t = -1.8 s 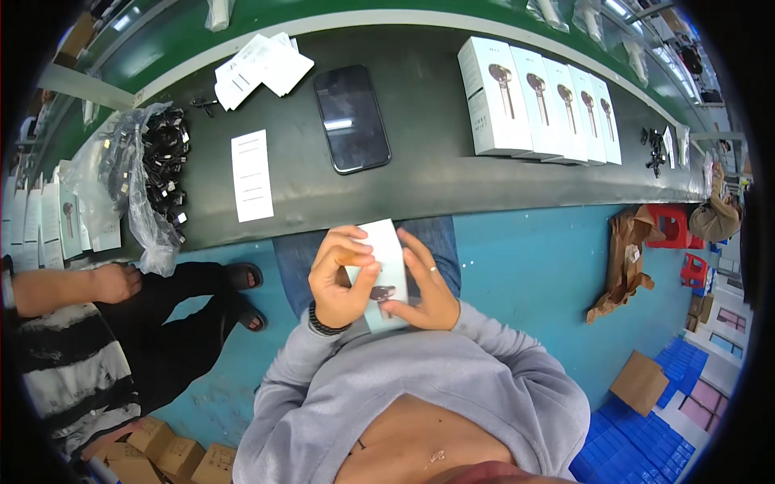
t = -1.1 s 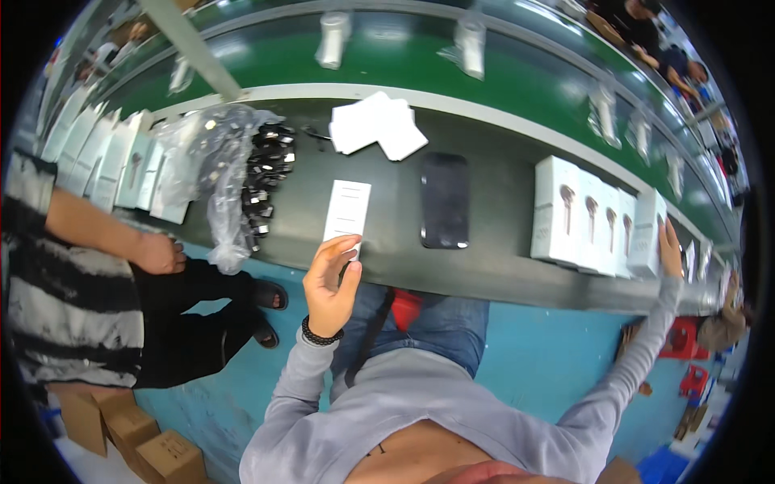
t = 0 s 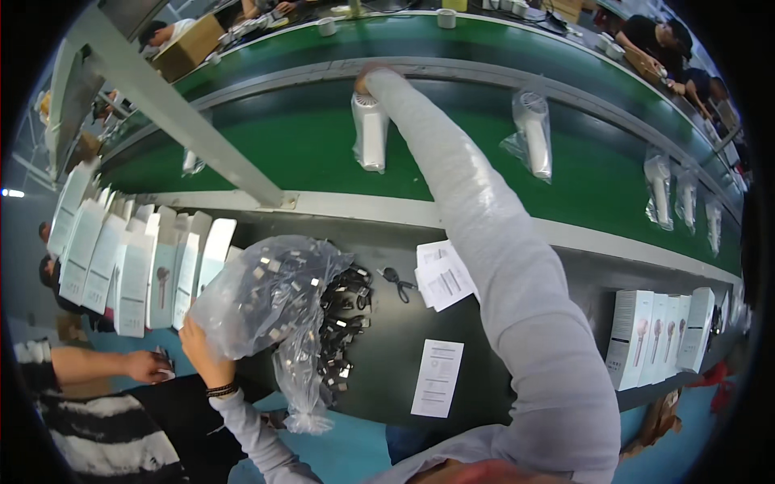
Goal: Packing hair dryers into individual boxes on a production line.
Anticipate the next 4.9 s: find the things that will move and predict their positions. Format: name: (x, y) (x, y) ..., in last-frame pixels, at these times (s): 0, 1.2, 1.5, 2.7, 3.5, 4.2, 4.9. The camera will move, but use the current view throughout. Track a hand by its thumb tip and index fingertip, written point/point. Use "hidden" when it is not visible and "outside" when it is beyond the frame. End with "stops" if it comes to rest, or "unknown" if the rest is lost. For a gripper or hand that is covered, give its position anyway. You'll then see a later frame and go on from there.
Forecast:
pale blue hair dryer box: (214, 264) (383, 481) outside (427, 479) (432, 473) (438, 480) (458, 468)
white hair dryer in clear bag: (369, 128) (630, 407) (622, 445) (554, 461) (456, 438) hidden hidden
left hand: (222, 326)/(199, 307) (394, 483)/(344, 438) outside/(408, 451) outside/(399, 465) outside/(416, 453) (429, 475)/(428, 445) (448, 472)/(446, 441)
right hand: (355, 86)/(367, 77) (701, 361)/(695, 363) (680, 396)/(687, 394) (610, 406)/(610, 418) (486, 422)/(506, 436) (477, 447)/(474, 442) (485, 421)/(484, 418)

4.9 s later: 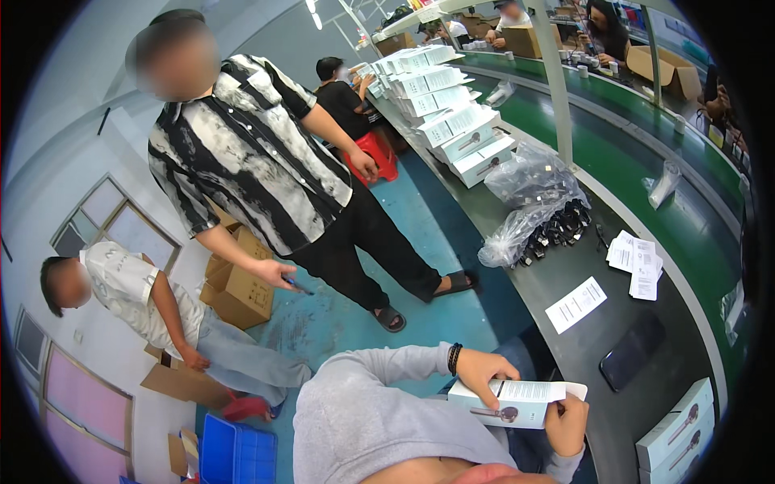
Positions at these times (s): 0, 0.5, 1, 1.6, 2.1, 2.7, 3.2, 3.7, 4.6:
pale blue hair dryer box: (511, 403) (540, 396) (526, 424) (549, 448) (550, 477) (554, 482) outside outside outside
left hand: (491, 410)/(515, 393) (513, 419)/(537, 387) (536, 422)/(560, 401) (548, 433)/(558, 429) (561, 454)/(574, 445) (561, 463)/(576, 452) (552, 474)/(561, 472) (550, 479)/(564, 475) (623, 474)/(629, 469)
right hand: (556, 401)/(556, 399) (570, 410)/(590, 393) (554, 416)/(565, 397) (575, 437)/(574, 427) (566, 465)/(576, 452) (568, 474)/(581, 455) outside/(573, 473) outside/(574, 476) outside

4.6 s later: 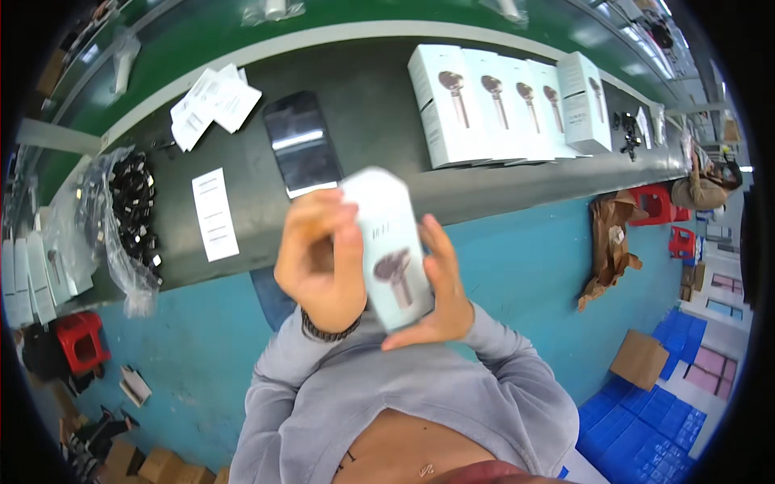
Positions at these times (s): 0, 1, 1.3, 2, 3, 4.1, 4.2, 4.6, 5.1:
pale blue hair dryer box: (387, 250) (553, 100) (571, 110) (587, 124) stops
pale blue hair dryer box: hidden hidden (40, 276) (63, 236) (42, 303) (410, 319) (421, 320) (360, 312) (344, 337)
white hair dryer in clear bag: (274, 8) (274, 8) (274, 8) (274, 8) (129, 35) (426, 309) (430, 317) (409, 318) (502, 318)
left hand: (357, 219)/(352, 210) (483, 153)/(470, 92) (367, 165)/(347, 102) (84, 265)/(64, 257) (87, 320)/(55, 315) (370, 343)/(384, 284) (382, 352)/(394, 284) (321, 344)/(350, 279) (319, 393)/(322, 312)
right hand: (384, 340)/(429, 249) (591, 130)/(594, 109) (600, 132)/(608, 101) (185, 5)/outside outside (442, 275)/(431, 270) (441, 286)/(428, 271) (441, 274)/(446, 293) (582, 288)/(562, 298)

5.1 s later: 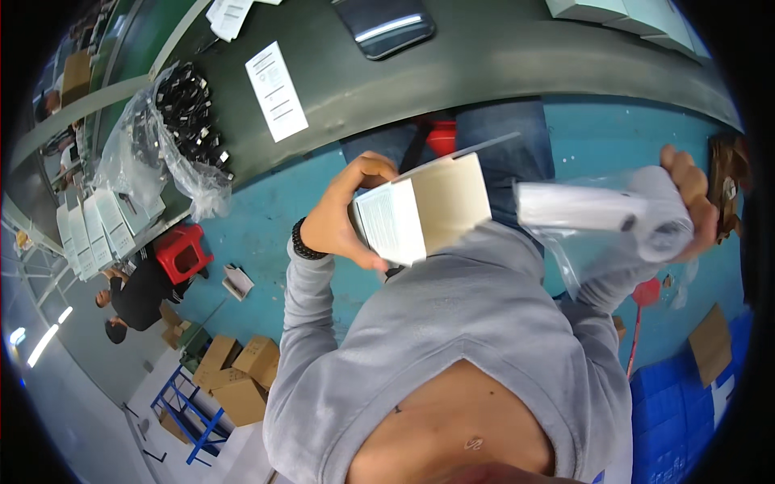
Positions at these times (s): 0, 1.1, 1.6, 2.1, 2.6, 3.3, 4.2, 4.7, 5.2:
pale blue hair dryer box: (418, 212) (437, 223) (458, 194) (498, 193) (496, 200) (493, 202) (478, 218) (485, 214) (474, 208)
white hair dryer in clear bag: (605, 214) (483, 189) hidden hidden hidden hidden hidden hidden hidden
left hand: (388, 279)/(394, 183) (422, 211)/(437, 197) (431, 217)/(435, 179) (483, 242)/(455, 179) (492, 212)/(490, 155) (493, 211)/(499, 183) (482, 199)/(472, 164) (478, 177)/(481, 160) (464, 186)/(460, 178)
right hand: (702, 210)/(677, 213) (524, 133)/(520, 153) (513, 188)/(504, 156) (523, 157)/(529, 140) (508, 167)/(501, 167) (522, 163)/(508, 142) (502, 201)/(495, 163) (509, 184)/(504, 157) (493, 206)/(492, 180)

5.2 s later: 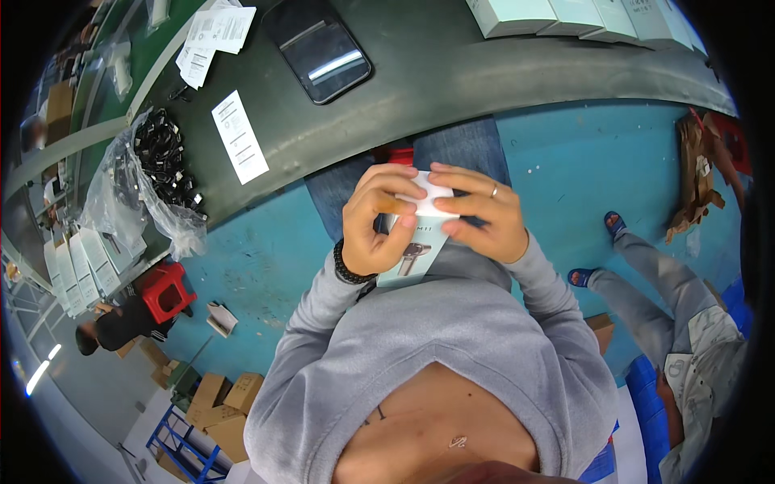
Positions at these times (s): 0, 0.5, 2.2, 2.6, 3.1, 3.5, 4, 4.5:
pale blue hair dryer box: (415, 231) (424, 165) outside stops
pale blue hair dryer box: hidden hidden (102, 249) (102, 249) (96, 252) (167, 274) (362, 284) (300, 255)
white hair dryer in clear bag: hidden hidden outside outside outside outside (120, 179) (476, 141)
left hand: (411, 211)/(406, 204) (405, 136)/(338, 78) (206, 273)/(175, 242) (126, 282)/(116, 286) (107, 257)/(87, 267) (198, 325)/(154, 292) (362, 304)/(344, 258) (304, 311)/(274, 251)
right hand: (442, 227)/(438, 202) (461, 215)/(467, 127) outside unknown

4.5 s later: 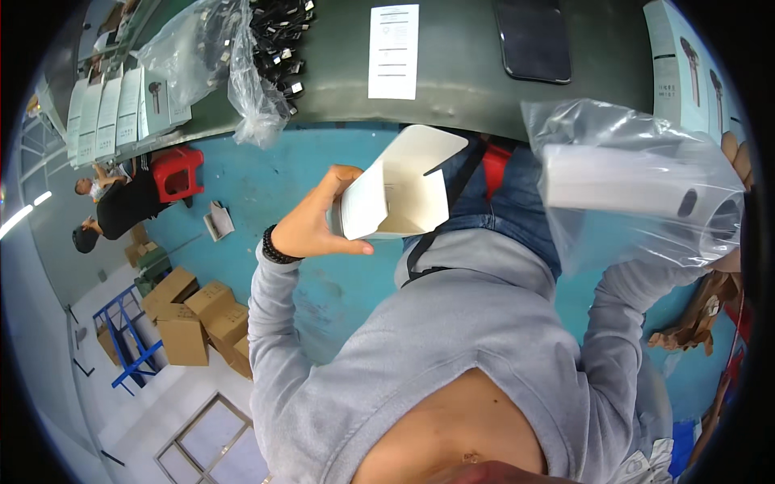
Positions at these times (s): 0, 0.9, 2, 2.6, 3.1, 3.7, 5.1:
pale blue hair dryer box: (394, 194) (467, 226) (528, 199) (540, 216) (529, 222) (525, 222) (534, 232)
white hair dryer in clear bag: (638, 194) (497, 237) hidden hidden hidden hidden hidden
left hand: (371, 252)/(364, 177) (445, 271)/(463, 184) (504, 244)/(503, 171) (537, 243)/(542, 162) (532, 208)/(547, 203) (533, 237)/(526, 203) (537, 196)/(545, 183)

